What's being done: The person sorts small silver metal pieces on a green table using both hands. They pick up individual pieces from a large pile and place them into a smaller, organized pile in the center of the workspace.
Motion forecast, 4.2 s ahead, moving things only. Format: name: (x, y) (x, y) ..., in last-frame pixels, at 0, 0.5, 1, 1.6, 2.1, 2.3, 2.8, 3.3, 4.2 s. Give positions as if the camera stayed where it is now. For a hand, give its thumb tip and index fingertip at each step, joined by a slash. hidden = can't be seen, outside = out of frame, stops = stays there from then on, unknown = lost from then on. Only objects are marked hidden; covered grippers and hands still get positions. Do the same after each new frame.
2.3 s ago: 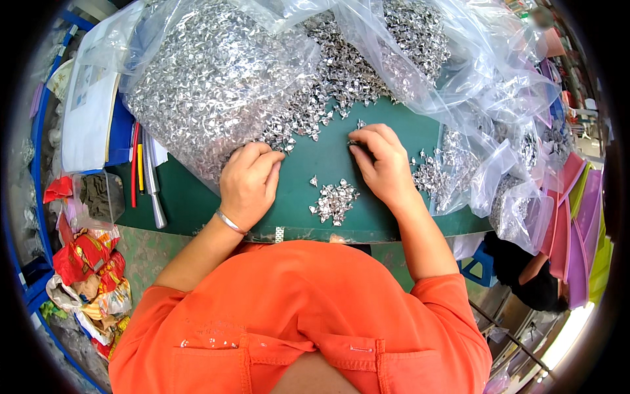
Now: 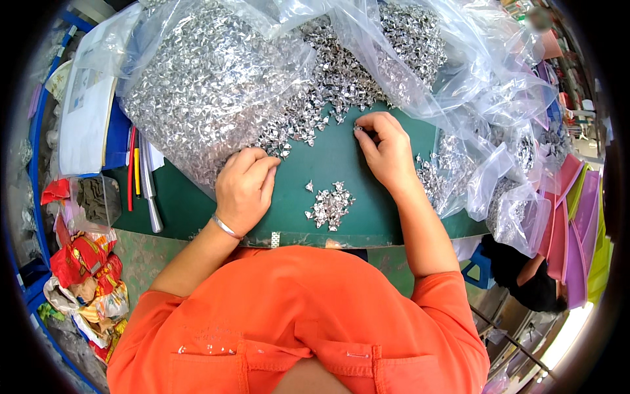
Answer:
small silver metal piece: (358, 128) (343, 149) (342, 158) (342, 158) (342, 158) (342, 158) (342, 158) (327, 145) (334, 153)
right hand: (359, 135)/(359, 129) (350, 151)/(350, 144) (366, 153)/(365, 145) (348, 144)/(332, 132) (350, 157)/(347, 150) (361, 153)/(360, 146) (355, 158)/(353, 148) (344, 144)/(329, 139) (352, 135)/(352, 129)

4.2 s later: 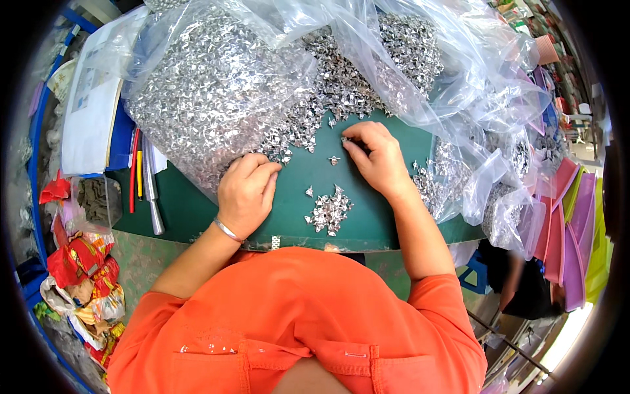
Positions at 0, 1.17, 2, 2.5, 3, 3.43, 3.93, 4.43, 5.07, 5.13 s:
right hand: (351, 143)/(351, 137) (348, 163)/(346, 160) (356, 148)/(342, 143) (332, 165)/(332, 157) (346, 169)/(342, 164) (345, 174)/(340, 170) (332, 148)/(331, 139) (327, 151)/(325, 141) (334, 158)/(329, 147) (338, 155)/(333, 145)

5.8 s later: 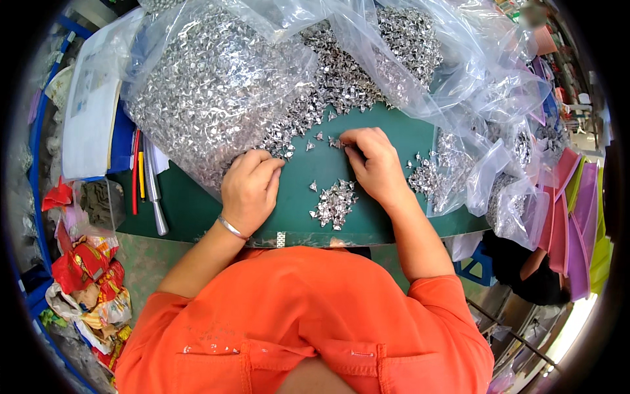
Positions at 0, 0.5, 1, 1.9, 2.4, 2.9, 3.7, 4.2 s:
small silver metal piece: (343, 145) (351, 151) (353, 164) (342, 162) (335, 162) (344, 167) hidden hidden
right hand: (349, 149)/(344, 139) (355, 159)/(354, 153) (360, 162)/(359, 152) (338, 143)/(340, 136) (344, 160)/(345, 153) (364, 161)/(363, 157) (412, 173)/(409, 167) (328, 146)/(326, 141)

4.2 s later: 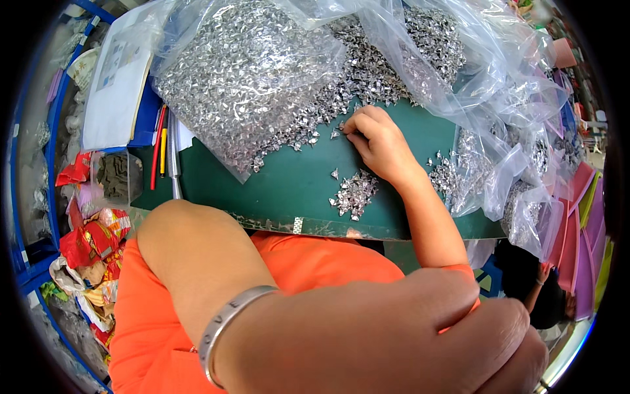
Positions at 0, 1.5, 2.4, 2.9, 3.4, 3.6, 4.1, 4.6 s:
small silver metal piece: (342, 127) (356, 179) hidden hidden hidden hidden hidden hidden
small silver metal piece: (335, 133) (335, 133) (353, 152) hidden hidden hidden hidden hidden
small silver metal piece: hidden (339, 126) (339, 126) (338, 126) (343, 149) (362, 143) hidden hidden
left hand: (382, 358)/(402, 364) (330, 199)/(333, 178) (327, 186)/(332, 180) stops
right hand: (350, 136)/(348, 131) (362, 184)/(358, 177) (362, 154)/(362, 147) (345, 130)/(344, 125) (347, 144)/(347, 137) (361, 150)/(365, 140) (365, 123)/(352, 109) (384, 130)/(380, 116)

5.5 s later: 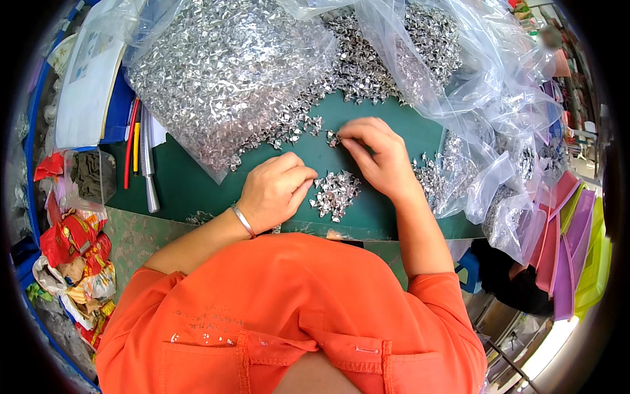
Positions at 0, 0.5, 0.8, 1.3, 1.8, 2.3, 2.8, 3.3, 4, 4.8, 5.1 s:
small silver metal piece: (339, 137) (365, 131) (364, 139) (359, 151) (352, 162) hidden hidden hidden hidden hidden hidden
small silver metal piece: hidden (345, 150) (345, 150) (345, 150) (344, 149) (334, 145) (323, 141) (314, 157) hidden hidden hidden
left hand: (309, 182)/(313, 176) (308, 181)/(313, 177) (306, 181)/(312, 177) (320, 179)/(326, 167) (339, 149)/(342, 141) (337, 150)/(340, 147) (310, 148)/(319, 141) (306, 153)/(313, 148) (304, 186)/(306, 174) (310, 188)/(312, 175) (311, 188)/(313, 176)
right hand: (346, 141)/(345, 136) (388, 131)/(391, 128) (365, 141)/(370, 136) (367, 156)/(370, 152) (364, 169)/(368, 166) (352, 166)/(356, 162) (328, 148)/(333, 141) (338, 145)/(333, 138) (357, 154)/(358, 147) (346, 151)/(343, 148) (333, 140)/(333, 134)

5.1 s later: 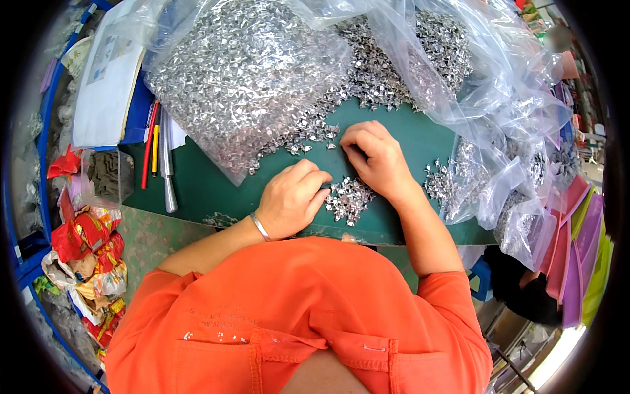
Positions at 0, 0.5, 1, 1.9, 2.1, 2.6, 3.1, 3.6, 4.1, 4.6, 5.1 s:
small silver metal piece: hidden hidden hidden hidden hidden hidden (341, 142) (361, 140) stops
right hand: (347, 145)/(347, 139) (356, 148)/(354, 138) (340, 153)/(336, 148) (356, 150)/(354, 146) (359, 161)/(357, 155) (363, 164)/(363, 158) (364, 145)/(350, 138) (371, 146)/(371, 141) (374, 156)/(376, 150) (375, 156)/(378, 150) (382, 152)/(384, 147)

